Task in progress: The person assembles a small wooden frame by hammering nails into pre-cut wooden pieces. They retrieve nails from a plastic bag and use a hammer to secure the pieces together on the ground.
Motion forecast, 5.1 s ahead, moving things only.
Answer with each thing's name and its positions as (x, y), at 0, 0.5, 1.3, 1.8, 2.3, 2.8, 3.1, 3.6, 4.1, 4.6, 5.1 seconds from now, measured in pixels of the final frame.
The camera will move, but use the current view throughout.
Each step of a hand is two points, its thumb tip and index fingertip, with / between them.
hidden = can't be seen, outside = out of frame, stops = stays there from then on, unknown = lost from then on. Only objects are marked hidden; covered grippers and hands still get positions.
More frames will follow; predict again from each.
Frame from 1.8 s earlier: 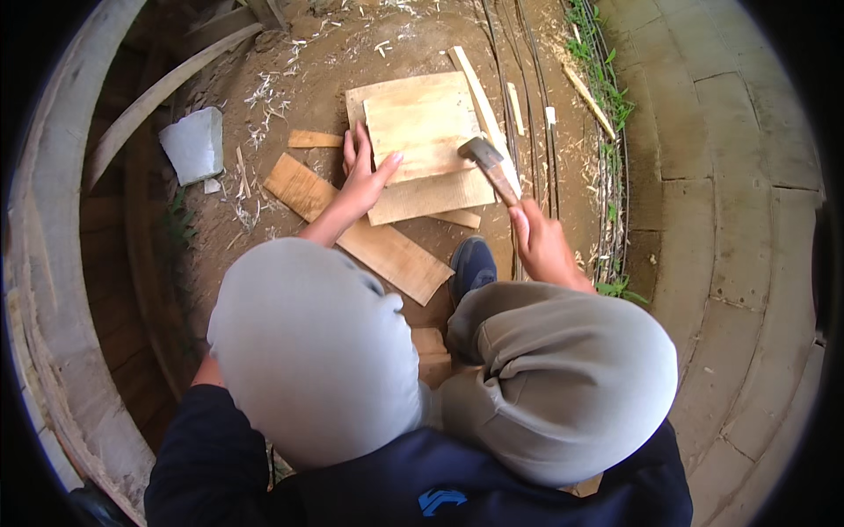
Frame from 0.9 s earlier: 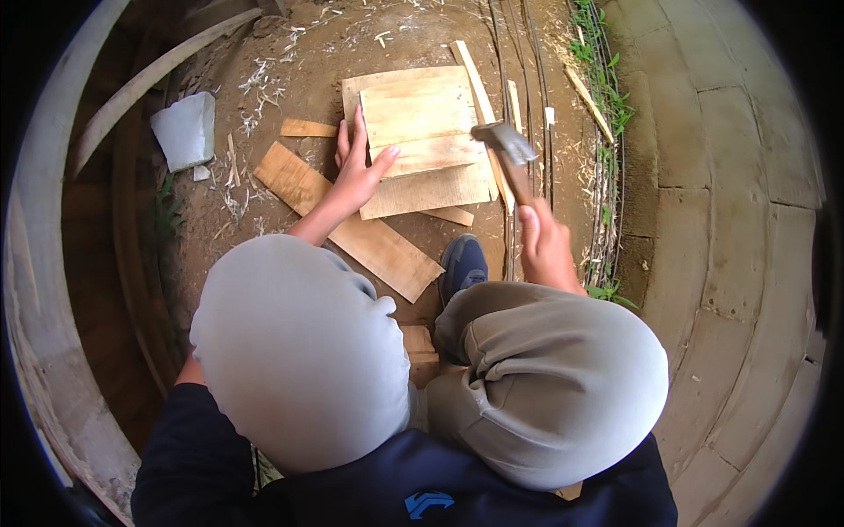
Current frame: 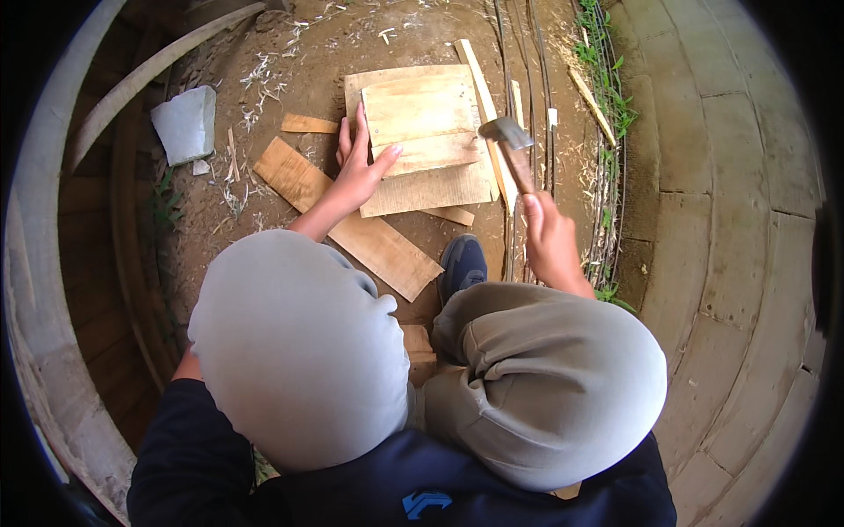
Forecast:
claw hammer with wooden handle: (518, 165) (518, 160) (552, 153) (499, 168) (523, 150) (525, 185) (511, 177) (472, 157) (437, 138) (435, 142) (441, 147)
small wooden box frame: (415, 125) (417, 123) (414, 125) (413, 125) (411, 123) (420, 123) (422, 122) (414, 92) (368, 90) (356, 110) (399, 108)
right hand: (534, 195)/(533, 207) (526, 193)/(527, 205) (549, 191)/(543, 198) (513, 198)/(519, 206) (535, 183)/(526, 207) (521, 208)/(509, 223) (506, 204)/(496, 210) (477, 198)/(487, 176) (459, 169)/(468, 146) (453, 190)/(464, 164) (455, 187)/(467, 163)

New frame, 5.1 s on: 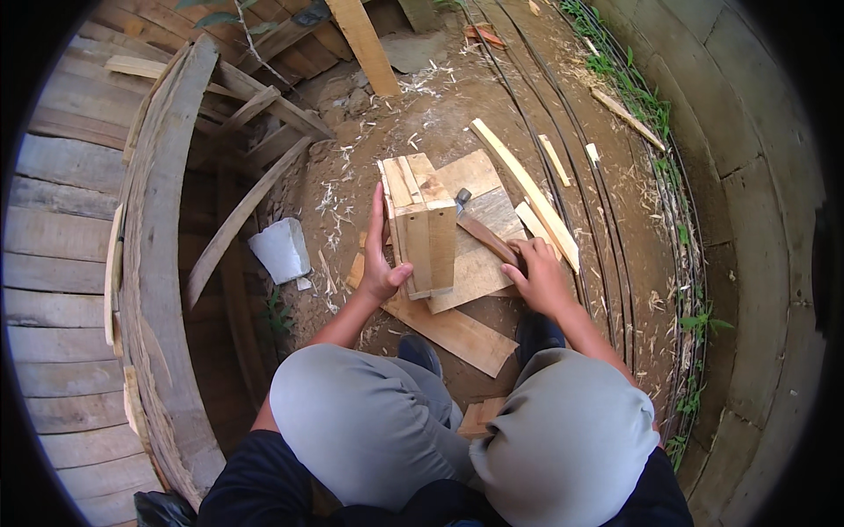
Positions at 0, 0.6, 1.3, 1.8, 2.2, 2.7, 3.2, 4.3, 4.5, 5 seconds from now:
claw hammer with wooden handle: (487, 236) (501, 230) (567, 237) (540, 223) (514, 246) (571, 221) (542, 246) (545, 224) (567, 219) (496, 230)
small wooden box frame: (419, 227) (426, 227) (443, 231) (447, 231) (455, 230) (462, 225) (459, 229) (457, 225) (461, 222) (399, 218)
left hand: (413, 266)/(379, 187) (428, 270)/(375, 184) (468, 282)/(402, 220) (472, 281)/(403, 223) (476, 280)/(408, 220) (482, 279)/(413, 216) (481, 283)/(414, 215) (477, 284)/(409, 216) (480, 278)/(412, 210) (410, 265)/(363, 203)
right hand: (509, 268)/(515, 243) (528, 261)/(534, 243) (587, 286)/(587, 281) (572, 275)/(575, 247) (551, 288)/(567, 275) (573, 284)/(577, 255) (566, 293)/(572, 272) (571, 271)/(586, 268) (577, 265)/(586, 265) (522, 262)/(527, 237)

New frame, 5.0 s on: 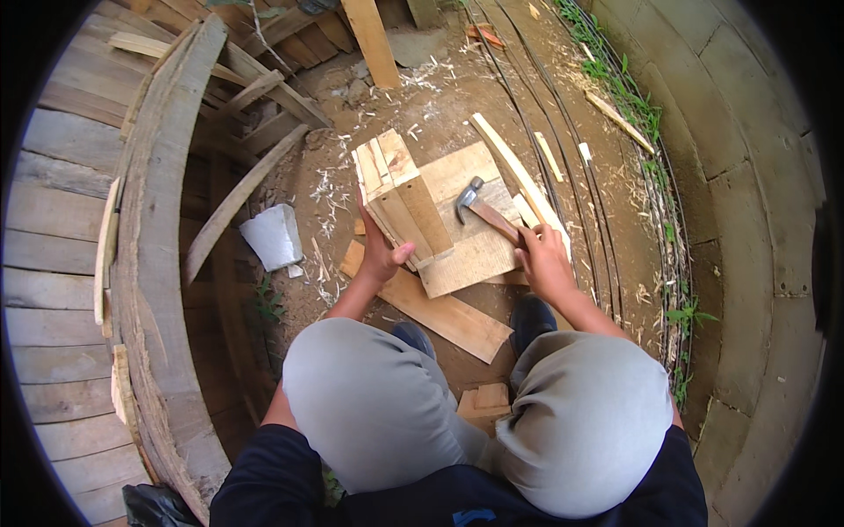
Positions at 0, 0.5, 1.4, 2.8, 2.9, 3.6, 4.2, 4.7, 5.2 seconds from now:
claw hammer with wooden handle: (493, 219) (512, 231) (512, 231) (521, 222) (521, 222) (509, 230) (516, 236) stops
small wooden box frame: (402, 202) (424, 216) (432, 235) (432, 235) (433, 237) stops
short wooden slat: hidden hidden hidden (441, 254) (441, 256) (450, 261) stops
left hand: (413, 247)/(366, 187) (414, 261)/(423, 208) (418, 270)/(442, 226) (432, 283)/(408, 206) (433, 283)/(410, 206) (441, 283)/(431, 210) (420, 226)/(417, 201) stops
right hand: (518, 250)/(524, 226) (454, 251)/(430, 145) (445, 245)/(439, 181) (549, 272)/(553, 258) (550, 273)/(554, 259) (527, 272)/(539, 248) (456, 293)/(432, 269) (437, 290)/(426, 270) (428, 292)/(423, 276)

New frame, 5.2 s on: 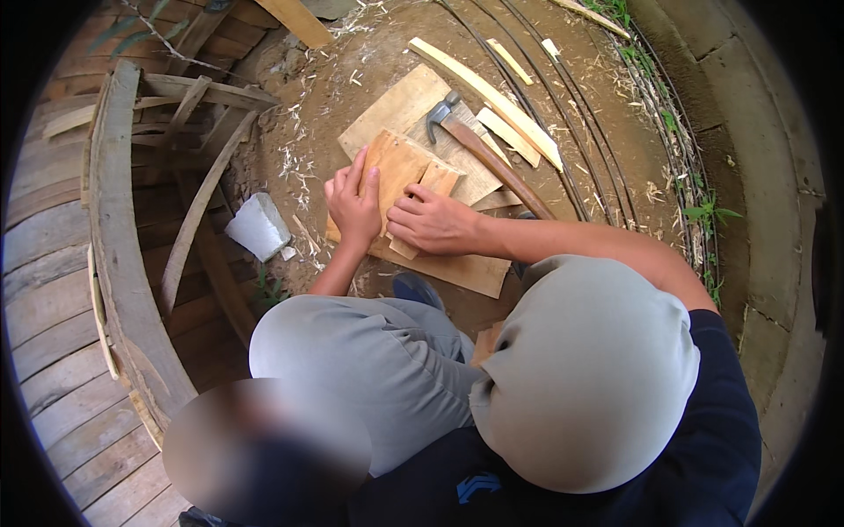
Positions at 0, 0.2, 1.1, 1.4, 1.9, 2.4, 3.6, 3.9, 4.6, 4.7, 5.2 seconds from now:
claw hammer with wooden handle: (488, 155) (488, 155) (488, 155) (488, 155) (488, 155) (488, 155) (488, 155) (488, 155) (493, 151) (493, 150) (503, 132)
short wooden slat: (429, 204) (429, 206) (478, 183) (498, 185) (498, 180) (484, 152) (473, 48) (513, 79) (539, 140) stops
left hand: (375, 171)/(365, 149) (373, 172)/(363, 151) (401, 164)/(369, 145) (416, 166)/(374, 140) (414, 165)/(372, 140) (418, 164)/(377, 136) stops
right hand: (407, 239)/(397, 223) (414, 243)/(409, 234) (452, 196)/(462, 133) (453, 186)/(462, 127) (460, 185)/(466, 135) (476, 181)/(467, 143) (458, 76)/(472, 41) (473, 112)/(504, 71) (503, 176)/(516, 153) (506, 178)/(520, 160) (529, 176)/(540, 155)

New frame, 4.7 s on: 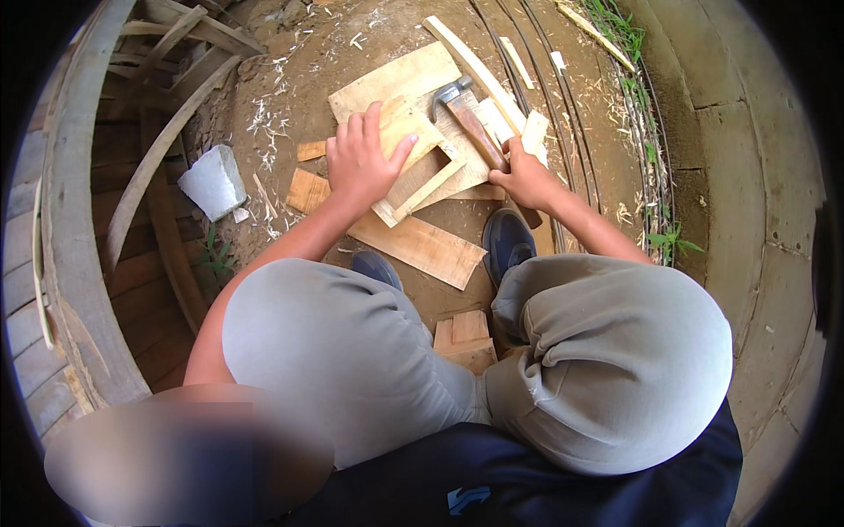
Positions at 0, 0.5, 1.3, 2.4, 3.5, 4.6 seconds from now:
claw hammer with wooden handle: (484, 142) (505, 127) (484, 158) (549, 108) (450, 68) (418, 99)
small wooden box frame: (406, 161) (405, 160) (408, 163) (418, 189) (416, 159) (417, 160)
left hand: (411, 139)/(377, 104) (411, 139)/(376, 104) (415, 136)/(379, 101) (402, 166)/(369, 140) (389, 135)/(350, 124) (397, 135)/(366, 117)
right hand: (494, 172)/(509, 158) (526, 175)/(538, 157) (514, 197)/(521, 171) (568, 125)/(573, 130) (416, 75)/(462, 62) (305, 113)/(335, 96)

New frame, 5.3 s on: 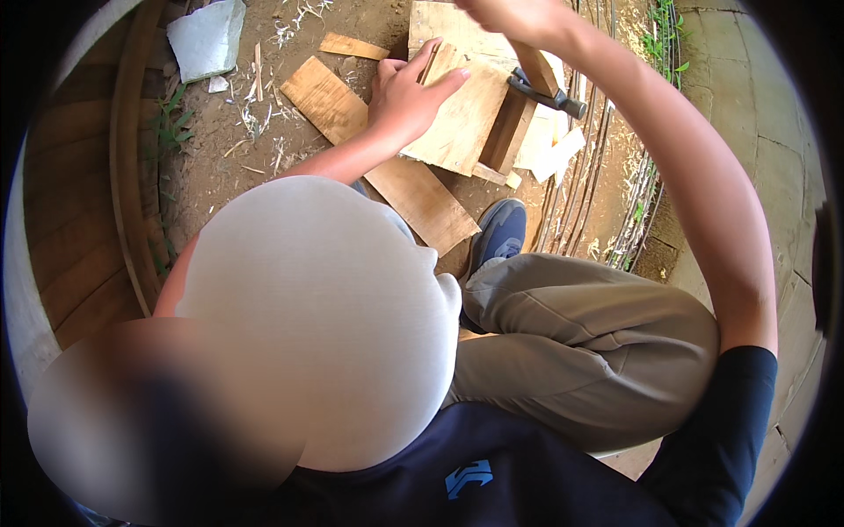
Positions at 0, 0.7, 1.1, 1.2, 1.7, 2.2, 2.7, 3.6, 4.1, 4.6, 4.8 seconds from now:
claw hammer with wooden handle: (531, 63) (544, 70) (519, 63) (525, 74) (481, 23) outside outside outside (512, 2) (577, 53) (536, 3)
small wooden box frame: (470, 112) (465, 112) (455, 118) (456, 117) (458, 111) (451, 119) (456, 108) (473, 112) (467, 106) (470, 101) (481, 108)
left hand: (466, 79)/(432, 44) (463, 70)/(427, 39) (453, 35)/(430, 43) (453, 40)/(431, 44) (444, 44)/(423, 47) (426, 63)/(427, 40) (447, 54)/(440, 28) (482, 39)/(464, 25) (484, 44)/(464, 41) (470, 38)/(460, 31) (478, 34)/(485, 34)
right hand: outside outside outside outside/(414, 2) outside outside/(399, 1) outside outside (485, 8)/(485, 15) outside/(486, 7) outside

